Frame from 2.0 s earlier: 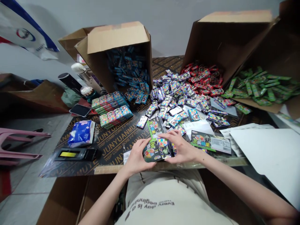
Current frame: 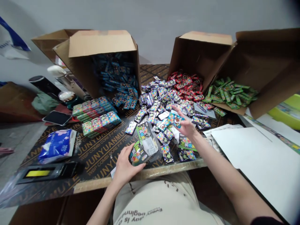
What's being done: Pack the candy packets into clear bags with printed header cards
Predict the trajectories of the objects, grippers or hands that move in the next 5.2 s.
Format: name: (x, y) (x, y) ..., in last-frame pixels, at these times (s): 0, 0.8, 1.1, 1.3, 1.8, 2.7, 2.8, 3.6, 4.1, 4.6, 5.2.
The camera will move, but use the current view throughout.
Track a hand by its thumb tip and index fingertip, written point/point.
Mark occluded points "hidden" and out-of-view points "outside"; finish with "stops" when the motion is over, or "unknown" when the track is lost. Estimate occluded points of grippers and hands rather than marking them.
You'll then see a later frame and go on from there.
clear candy package with printed card: (143, 151) (144, 158) (143, 156) (146, 157) (145, 163) (146, 155) (145, 155) (130, 152) (131, 152) (145, 151) (150, 151)
blue candy packets: (175, 119) (154, 149) (156, 150) (156, 148) (161, 150) (152, 148) (152, 149) hidden hidden hidden hidden
left hand: (142, 162)/(135, 144) (148, 170)/(143, 147) (147, 168)/(142, 145) (149, 170)/(144, 147) (150, 177)/(146, 150) (149, 168)/(144, 146) (149, 166)/(143, 145) (137, 146)/(121, 132) (138, 146)/(122, 132) (142, 142)/(140, 137) (143, 137)/(144, 133)
right hand: (178, 122)/(171, 110) (158, 163)/(150, 139) (164, 158)/(154, 135) (161, 158)/(151, 138) (159, 166)/(153, 144) (161, 162)/(154, 143) (163, 161)/(153, 148) (170, 168)/(168, 168) (169, 167)/(170, 170) (165, 136)/(166, 128) (157, 131)/(161, 125)

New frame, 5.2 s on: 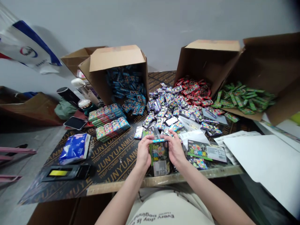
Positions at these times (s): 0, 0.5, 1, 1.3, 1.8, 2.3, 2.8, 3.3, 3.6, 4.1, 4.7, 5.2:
clear candy package with printed card: (159, 156) (161, 157) (161, 159) (162, 159) (161, 161) (158, 160) (159, 160) (157, 158) (139, 141) (111, 125) stops
clear candy package with printed card: (150, 132) (150, 132) (150, 132) (150, 132) (150, 132) (150, 132) (150, 132) (150, 132) (150, 132) (150, 132) (145, 152) (152, 162)
left hand: (153, 142)/(154, 139) (154, 141)/(154, 142) (159, 142)/(157, 143) (159, 149)/(158, 150) (158, 147)/(162, 146) (157, 148)/(158, 146) (160, 146)/(158, 146) (165, 161)/(162, 155) (131, 147)/(136, 137) (119, 125)/(115, 119) (141, 144)/(152, 142) (158, 165)/(162, 148)
right hand: (167, 137)/(170, 131) (168, 139)/(171, 128) (166, 140)/(168, 129) (170, 147)/(169, 137) (163, 141)/(166, 143) (160, 141)/(163, 144) (160, 140)/(164, 140) (160, 138)/(161, 136) (178, 128)/(174, 126) (171, 143)/(169, 141) (155, 150)/(159, 138) (160, 152)/(164, 145)

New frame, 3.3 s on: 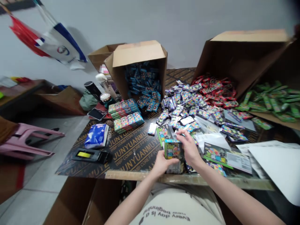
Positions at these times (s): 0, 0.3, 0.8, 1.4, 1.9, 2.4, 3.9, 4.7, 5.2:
clear candy package with printed card: (173, 155) (156, 137) (127, 118) stops
clear candy package with printed card: (165, 134) (165, 134) (165, 134) (159, 148) (168, 159) (168, 167) (178, 153) (184, 159) (185, 160)
left hand: (179, 159)/(176, 153) (147, 141)/(152, 132) (134, 120)/(131, 113) (155, 140)/(166, 139) (174, 163)/(177, 146) (171, 159)/(173, 153) (175, 151)/(176, 143) (180, 150)/(181, 147) (180, 152)/(182, 153)
right hand: (177, 136)/(178, 134) (197, 128)/(192, 125) (187, 142)/(184, 140) (169, 147)/(173, 136) (176, 150)/(181, 144) (172, 154)/(171, 136) (192, 135)/(180, 136) (189, 147)/(185, 142) (192, 151)/(185, 146)

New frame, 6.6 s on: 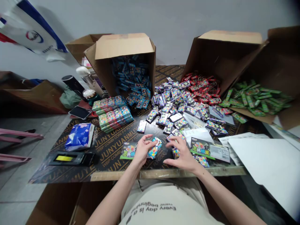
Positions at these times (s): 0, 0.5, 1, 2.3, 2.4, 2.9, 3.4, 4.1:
clear candy package with printed card: (134, 151) (139, 152) (141, 152) (142, 151) (142, 151) (136, 155) (142, 150) (146, 147)
blue candy packets: (154, 148) (167, 145) (163, 153) hidden hidden hidden hidden hidden
purple candy packets: hidden (178, 135) (178, 135) (176, 133) (175, 132) (162, 147) (166, 143) (163, 142)
left hand: (157, 142)/(153, 136) (153, 160)/(152, 140) (149, 162)/(151, 139) (154, 155)/(152, 139) (159, 150)/(156, 137) (162, 145)/(160, 147) (149, 159)/(149, 137) (151, 152)/(148, 132)
right hand: (165, 161)/(165, 146) (166, 154)/(167, 136) (165, 163)/(161, 143) (177, 138)/(176, 126) (174, 138)/(174, 126) (166, 157)/(166, 134) (166, 152)/(165, 135) (168, 144)/(168, 129)

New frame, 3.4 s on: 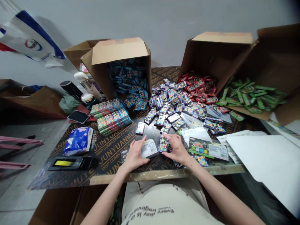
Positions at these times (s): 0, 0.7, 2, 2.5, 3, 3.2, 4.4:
clear candy package with printed card: (140, 151) (144, 148) (138, 160) (139, 156) (142, 152) (147, 151) (148, 151)
red candy packets: hidden hidden (169, 144) (168, 144) (160, 147) (161, 147) hidden
left hand: (148, 160)/(147, 138) (150, 154)/(146, 134) (165, 140)/(166, 144) (152, 163)/(152, 142) (150, 160)/(148, 137) (153, 158)/(150, 137) (150, 156)/(150, 144)
right hand: (165, 153)/(163, 136) (166, 144)/(165, 130) (170, 137)/(167, 131) (169, 152)/(166, 137) (163, 162)/(164, 136) (164, 158)/(163, 140) (236, 115)/(239, 113)

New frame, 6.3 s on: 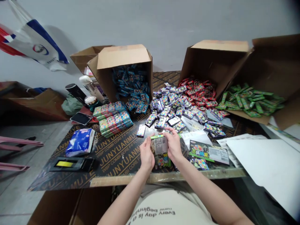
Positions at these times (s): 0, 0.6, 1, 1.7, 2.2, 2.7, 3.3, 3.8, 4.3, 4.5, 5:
clear candy package with printed card: (160, 153) (165, 155) (166, 155) (167, 155) (168, 155) (169, 155) (168, 154) (166, 156) (166, 156) (156, 151) (146, 156)
left hand: (150, 136)/(156, 135) (159, 140)/(158, 140) (161, 139)/(160, 140) (161, 143)/(165, 142) (159, 144)/(168, 141) (163, 144)/(167, 140) (162, 144)/(166, 139) (161, 144)/(161, 145) (162, 143)/(162, 140) (147, 143)/(147, 138) (161, 167)/(160, 153)
right hand: (164, 132)/(166, 128) (171, 137)/(167, 136) (169, 136)/(168, 138) (185, 133)/(185, 133) (184, 136)/(185, 137) (182, 133)/(181, 133) (184, 133)/(181, 135) (165, 137)/(169, 139) (163, 135)/(162, 129) (184, 127)/(183, 125) (192, 132)/(191, 132)

